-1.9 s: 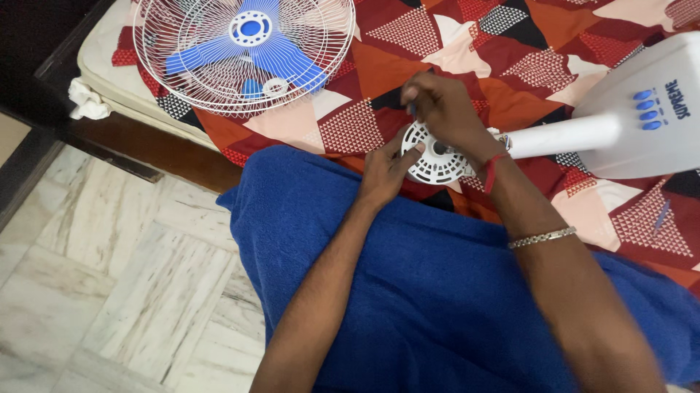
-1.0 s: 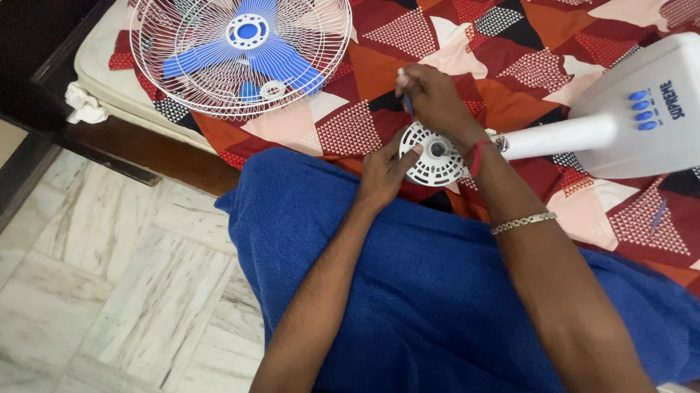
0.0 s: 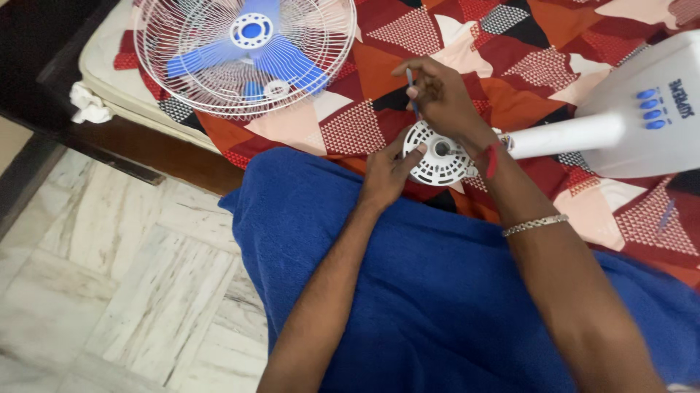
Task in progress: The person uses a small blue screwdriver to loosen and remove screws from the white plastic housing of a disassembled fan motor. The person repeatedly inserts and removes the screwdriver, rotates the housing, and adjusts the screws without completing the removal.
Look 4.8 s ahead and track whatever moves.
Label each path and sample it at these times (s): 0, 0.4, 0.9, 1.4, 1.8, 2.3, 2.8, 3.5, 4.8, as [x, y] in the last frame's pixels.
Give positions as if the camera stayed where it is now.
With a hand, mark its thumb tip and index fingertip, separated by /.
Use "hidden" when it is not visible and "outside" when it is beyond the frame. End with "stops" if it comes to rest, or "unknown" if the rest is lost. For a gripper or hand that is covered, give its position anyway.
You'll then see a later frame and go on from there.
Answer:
small blue screwdriver: [413, 94] [406, 95] [421, 102] [444, 111] [439, 118] [429, 112] [438, 105] [438, 102] [444, 117]
right hand: [406, 91]/[396, 73] [400, 88]/[389, 75] [420, 86]/[420, 84] [454, 100]/[460, 96] [446, 108]/[453, 106] [436, 108]/[447, 100] [439, 99]/[447, 94] [448, 85]/[446, 88] [457, 106]/[461, 104]

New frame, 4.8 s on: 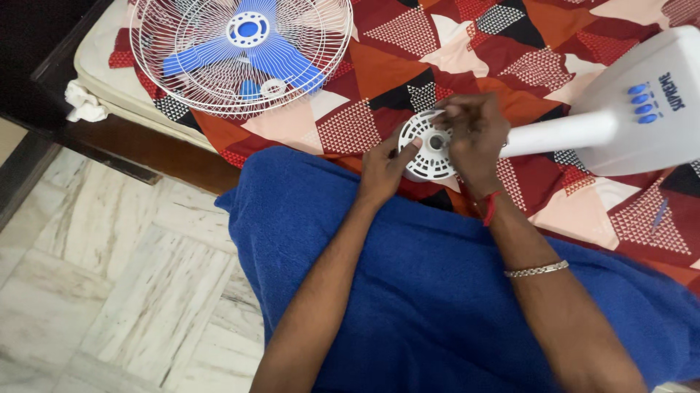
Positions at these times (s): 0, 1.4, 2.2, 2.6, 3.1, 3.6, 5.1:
small blue screwdriver: [440, 115] [421, 109] [418, 111] [430, 98] [427, 109] [439, 101] [415, 136]
right hand: [453, 103]/[456, 102] [432, 111]/[421, 102] [427, 116]/[423, 97] [439, 86]/[445, 82] [434, 97]/[445, 98] [446, 86]/[455, 88] [420, 136]/[425, 123]

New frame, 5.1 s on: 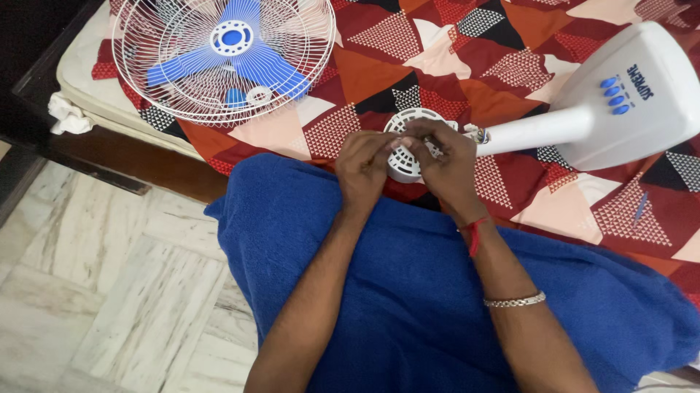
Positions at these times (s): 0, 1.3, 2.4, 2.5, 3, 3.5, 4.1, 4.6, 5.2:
small blue screwdriver: [398, 140] [369, 153] [371, 153] [371, 153] [356, 164] [356, 165] [360, 164] [388, 146] [372, 151]
left hand: [393, 143]/[395, 135] [365, 149]/[362, 135] [366, 146]/[373, 139] [372, 146]/[377, 141] [361, 156]/[373, 153] [363, 157]/[376, 161] [369, 156]/[380, 159] [398, 137]/[398, 139] [382, 143]/[387, 145]
right hand: [403, 139]/[407, 126] [412, 126]/[407, 111] stops

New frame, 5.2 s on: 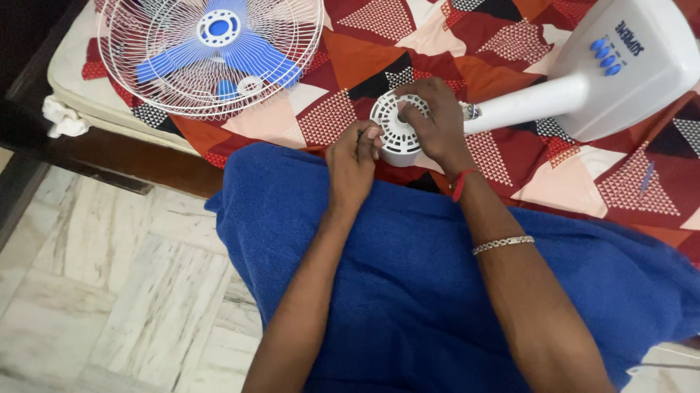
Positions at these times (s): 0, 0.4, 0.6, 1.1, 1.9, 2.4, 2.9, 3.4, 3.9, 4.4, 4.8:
small blue screwdriver: [364, 138] [373, 130] [362, 142] [357, 142] [338, 141] [356, 140] [356, 136] [361, 138] [362, 139] [356, 133] [357, 134]
left hand: [374, 128]/[380, 130] [380, 120]/[384, 124] [372, 132]/[378, 130] [361, 131]/[374, 132] [332, 133]/[347, 136] [362, 130]/[370, 138] [355, 127]/[366, 124] [365, 128]/[366, 122] [368, 129]/[370, 124] [350, 117]/[356, 116] [351, 119]/[359, 121]

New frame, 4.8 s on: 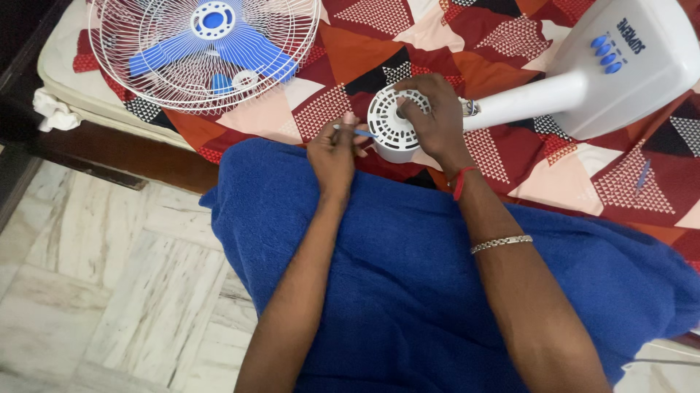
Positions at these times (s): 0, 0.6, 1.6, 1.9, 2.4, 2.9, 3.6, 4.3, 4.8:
small blue screwdriver: [355, 131] [357, 148] stops
left hand: [350, 116]/[358, 118] [359, 134]/[358, 130] [337, 136]/[350, 143] [337, 135]/[350, 142] [338, 136]/[351, 144] [338, 135]/[351, 142] [338, 135]/[351, 144] [338, 134]/[352, 141] [339, 141]/[351, 141]

